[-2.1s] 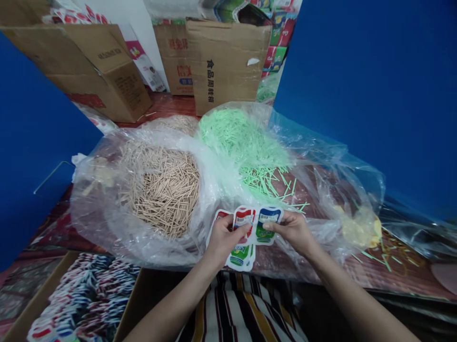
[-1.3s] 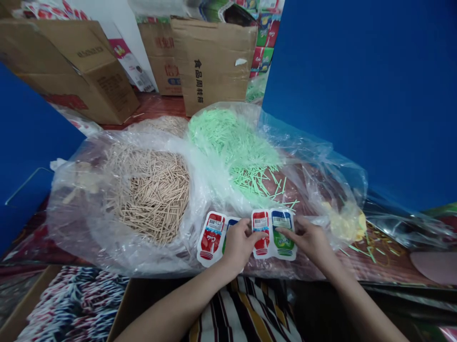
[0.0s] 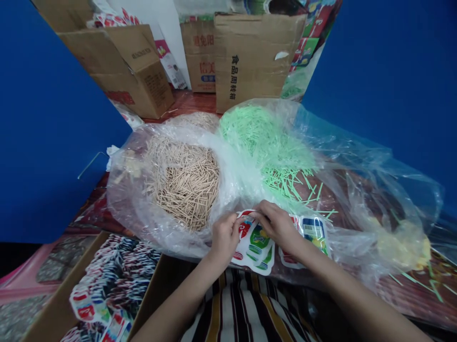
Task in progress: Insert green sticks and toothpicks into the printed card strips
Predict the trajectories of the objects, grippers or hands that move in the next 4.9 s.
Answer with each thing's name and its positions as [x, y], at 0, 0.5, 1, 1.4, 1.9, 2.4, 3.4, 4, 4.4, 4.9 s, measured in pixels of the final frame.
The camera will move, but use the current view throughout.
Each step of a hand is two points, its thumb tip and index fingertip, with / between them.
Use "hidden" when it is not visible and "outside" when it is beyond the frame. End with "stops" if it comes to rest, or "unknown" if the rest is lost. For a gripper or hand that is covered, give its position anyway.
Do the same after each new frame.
red and green Cola/Sprite twin pouch: [249, 237] [220, 240] [206, 263] [194, 255] [190, 265] [181, 269] [153, 254] [156, 251] [158, 252] [155, 244]
bunch of tan sticks: hidden hidden hidden hidden hidden [200, 193] [198, 194] [197, 189] [192, 193] [196, 183]
left hand: [239, 218]/[242, 227] [236, 220]/[242, 220] [217, 238]/[221, 242] [215, 239]/[213, 247] [211, 237]/[215, 242] [205, 233]/[208, 241] [191, 225]/[192, 228] [192, 224]/[193, 227] [194, 226]/[195, 229] [191, 219]/[192, 221]
right hand: [254, 214]/[254, 217] [251, 216]/[242, 216] [205, 201]/[207, 205] [198, 204]/[196, 207] [200, 206]/[196, 210] [196, 193]/[200, 194] [186, 186]/[192, 187] [184, 189]/[189, 184] [185, 198]/[189, 197] [189, 179]/[194, 180]

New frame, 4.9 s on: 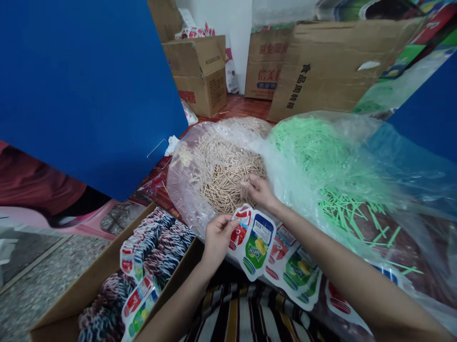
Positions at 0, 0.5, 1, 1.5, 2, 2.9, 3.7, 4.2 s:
red and green Cola/Sprite twin pouch: [248, 239] [250, 235] [253, 238] [259, 236] [262, 239] [274, 234] [284, 236] [301, 250]
bunch of tan sticks: [247, 186] [257, 179] [256, 194] hidden hidden hidden hidden hidden
left hand: [240, 220]/[239, 222] [241, 217]/[239, 219] [243, 218]/[242, 218] [247, 219]/[243, 216] [252, 220]/[246, 220] [272, 227]/[267, 223] [281, 232]/[279, 228] [311, 246]/[302, 244]
right hand: [242, 180]/[245, 183] [266, 169]/[265, 170] [259, 188]/[258, 187] [258, 209]/[241, 200] [261, 229]/[250, 218] [279, 221]/[275, 223] [292, 224]/[287, 226] [314, 236]/[316, 244]

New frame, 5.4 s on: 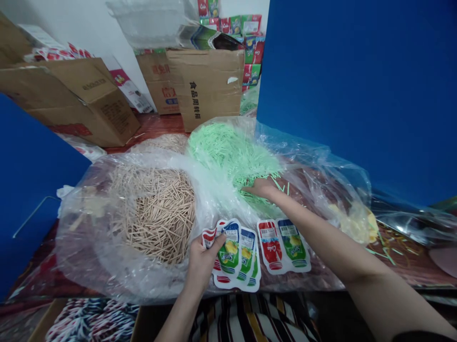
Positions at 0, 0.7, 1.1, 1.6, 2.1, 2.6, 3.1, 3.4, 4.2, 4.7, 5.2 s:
red and green Cola/Sprite twin pouch: [222, 245] [222, 244] [225, 244] [228, 247] [231, 247] [235, 241] [238, 231] [239, 229] [254, 224] [258, 205] [260, 191]
bunch of green sticks: hidden hidden hidden hidden [265, 189] [270, 190] [268, 183] [266, 188] [284, 185] [278, 175] [276, 168]
left hand: [226, 236]/[223, 234] [227, 236]/[224, 235] [230, 237]/[227, 235] [234, 239]/[232, 237] [240, 238]/[235, 237] [245, 233]/[241, 234] [246, 218]/[243, 217] [247, 216]/[245, 214] [264, 210]/[261, 208] [266, 196]/[262, 196] [269, 182]/[265, 185]
right hand: [242, 190]/[254, 191] [254, 192]/[257, 191] [264, 198]/[262, 191] [260, 198]/[260, 195] [260, 192]/[262, 193] [264, 182]/[273, 191] [266, 179]/[258, 184] [262, 186]/[253, 194] [282, 184]/[267, 190] [274, 177]/[266, 175] [280, 172]/[269, 166]

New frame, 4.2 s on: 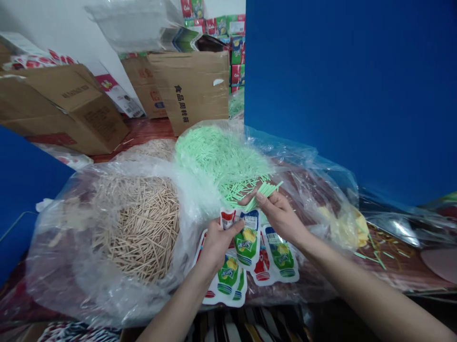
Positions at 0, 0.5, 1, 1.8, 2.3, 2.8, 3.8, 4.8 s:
red and green Cola/Sprite twin pouch: [239, 234] [243, 213] [246, 198] [241, 214] [257, 267] [267, 255] [267, 261] [267, 261]
red and green Cola/Sprite twin pouch: [218, 271] [218, 271] [218, 271] [218, 271] [218, 271] [218, 271] [218, 275] [169, 335]
bunch of green sticks: [262, 195] [257, 183] [256, 176] hidden hidden hidden hidden hidden
left hand: [245, 221]/[244, 218] [248, 205]/[245, 204] [251, 190]/[248, 193] [245, 211]/[242, 209] [255, 268]/[252, 259] [262, 257]/[258, 246] [203, 254]/[200, 242] [180, 283]/[181, 291]
right hand: [259, 194]/[246, 200] [254, 186]/[246, 182] [260, 180]/[250, 173] [256, 222]/[252, 190] [272, 272]/[271, 237] [283, 259]/[284, 229] [243, 255]/[234, 249] [183, 272]/[185, 271]

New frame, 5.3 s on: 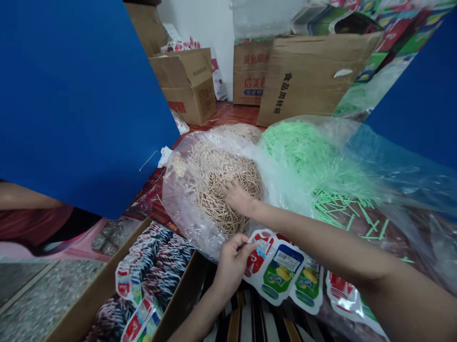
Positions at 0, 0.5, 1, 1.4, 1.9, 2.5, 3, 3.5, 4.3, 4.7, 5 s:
red and green Cola/Sprite twin pouch: [270, 266] [259, 265] [273, 271] [266, 259] [261, 247] [256, 242] [255, 237] [253, 228] [251, 226] [255, 227] [264, 233]
bunch of tan sticks: hidden hidden hidden [245, 183] [250, 185] [248, 192] [257, 184] [249, 190] [247, 193] hidden hidden
left hand: [255, 243]/[252, 249] [245, 243]/[244, 249] [253, 244]/[251, 251] [250, 238]/[247, 245] [244, 227]/[243, 231] [242, 224]/[241, 227] [242, 220]/[241, 223] [241, 213]/[240, 213] [238, 213]/[236, 212] [244, 214]/[242, 212] [250, 218]/[246, 216]
right hand: [232, 200]/[230, 202] [234, 189]/[236, 188] [233, 190]/[242, 191] [238, 176]/[238, 183] [247, 180]/[247, 178] [243, 187]/[246, 184] [255, 182]/[256, 178] [245, 197]/[240, 196] [256, 170]/[248, 168] [254, 214]/[244, 199] [264, 223]/[252, 210]

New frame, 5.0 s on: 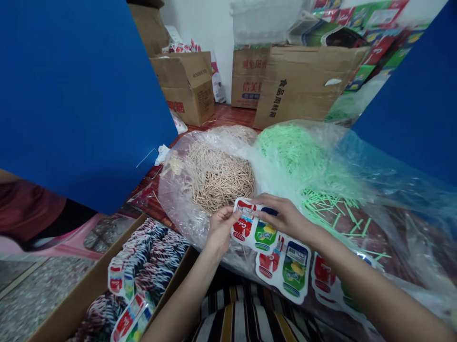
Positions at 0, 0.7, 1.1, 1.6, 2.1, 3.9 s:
red and green Cola/Sprite twin pouch: [255, 225] [269, 230] [275, 233] [275, 239] [274, 231] [283, 241]
left hand: [243, 212]/[239, 212] [265, 229]/[260, 221] [273, 234]/[269, 228] [273, 238]/[268, 231] [276, 236]/[274, 228] [293, 240]/[284, 234]
right hand: [255, 217]/[245, 205] [269, 224]/[257, 213] [277, 228]/[263, 210] [277, 232]/[275, 232] [278, 223]/[275, 222] [320, 205]/[315, 203]

